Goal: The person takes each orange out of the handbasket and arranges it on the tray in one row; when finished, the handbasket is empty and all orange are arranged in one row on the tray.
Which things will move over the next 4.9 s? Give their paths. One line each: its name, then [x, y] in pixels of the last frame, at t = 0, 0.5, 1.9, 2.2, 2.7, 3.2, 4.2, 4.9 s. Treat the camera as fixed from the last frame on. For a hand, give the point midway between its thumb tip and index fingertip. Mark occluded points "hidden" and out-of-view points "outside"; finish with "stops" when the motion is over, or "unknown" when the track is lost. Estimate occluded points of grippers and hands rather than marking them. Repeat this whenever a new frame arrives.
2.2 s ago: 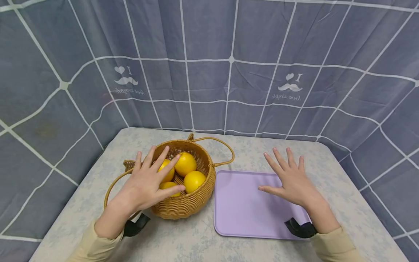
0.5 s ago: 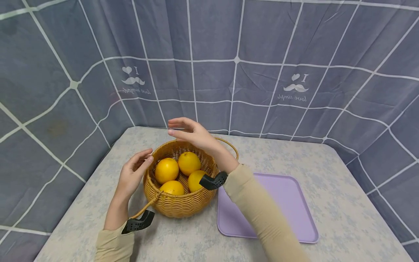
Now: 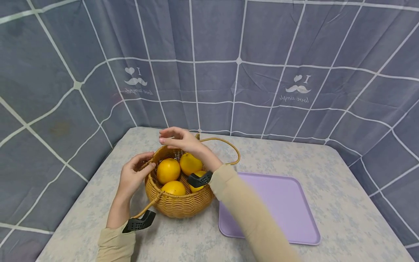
orange: [168, 171] [168, 171] [166, 179] [165, 180] [166, 179] [168, 178] [180, 157] [218, 163]
right hand: [158, 137] [160, 156] [161, 173] [161, 177] [162, 178] [162, 175] [179, 154] [221, 164]

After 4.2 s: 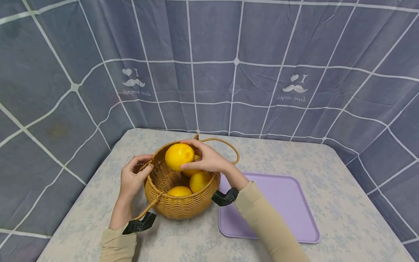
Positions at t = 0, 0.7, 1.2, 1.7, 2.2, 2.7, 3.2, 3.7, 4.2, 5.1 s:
orange: [179, 157] [218, 163] [238, 173] [241, 185] [236, 189] [234, 192] [234, 192] [232, 193] stops
right hand: [178, 154] [221, 163] [242, 177] [241, 187] [236, 190] [232, 192] stops

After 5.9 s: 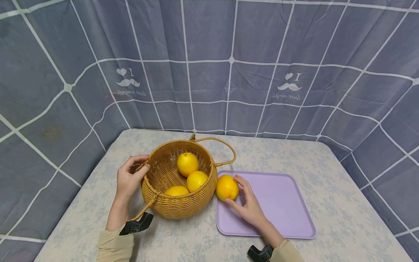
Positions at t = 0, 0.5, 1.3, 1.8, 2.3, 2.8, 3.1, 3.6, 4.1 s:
orange: [188, 164] [188, 164] [188, 164] [188, 164] [188, 164] [188, 164] [188, 164] [187, 166] [179, 170]
right hand: [228, 190] [232, 178] [206, 138] [179, 127] [166, 134] [163, 148] [165, 150] [167, 157] [167, 166]

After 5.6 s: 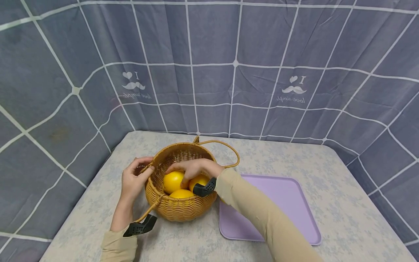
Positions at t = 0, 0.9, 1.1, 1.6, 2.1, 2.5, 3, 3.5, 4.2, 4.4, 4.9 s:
orange: [174, 183] [173, 180] [172, 180] [177, 179] [173, 176] [178, 169] [193, 164] [220, 164] [250, 174] [255, 177] [262, 182]
right hand: [171, 181] [169, 179] [168, 180] [170, 181] [165, 177] [170, 168] [186, 159] [215, 158] [249, 166] [256, 168] [261, 173]

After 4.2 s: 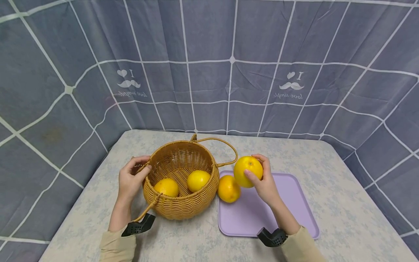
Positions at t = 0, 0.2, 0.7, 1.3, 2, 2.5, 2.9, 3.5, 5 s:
orange: [248, 172] [254, 175] [261, 179] [256, 186] [257, 188] [256, 189] [255, 190] stops
right hand: [247, 164] [255, 165] [259, 170] [252, 176] [253, 179] [252, 181] [251, 186] [251, 191] [253, 190]

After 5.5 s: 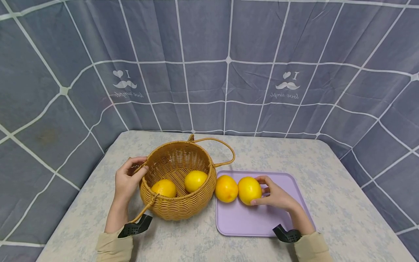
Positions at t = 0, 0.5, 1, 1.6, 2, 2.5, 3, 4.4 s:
right hand: [251, 191] [252, 191] [254, 189] [250, 175] [232, 163] [198, 154] [172, 153] [168, 174]

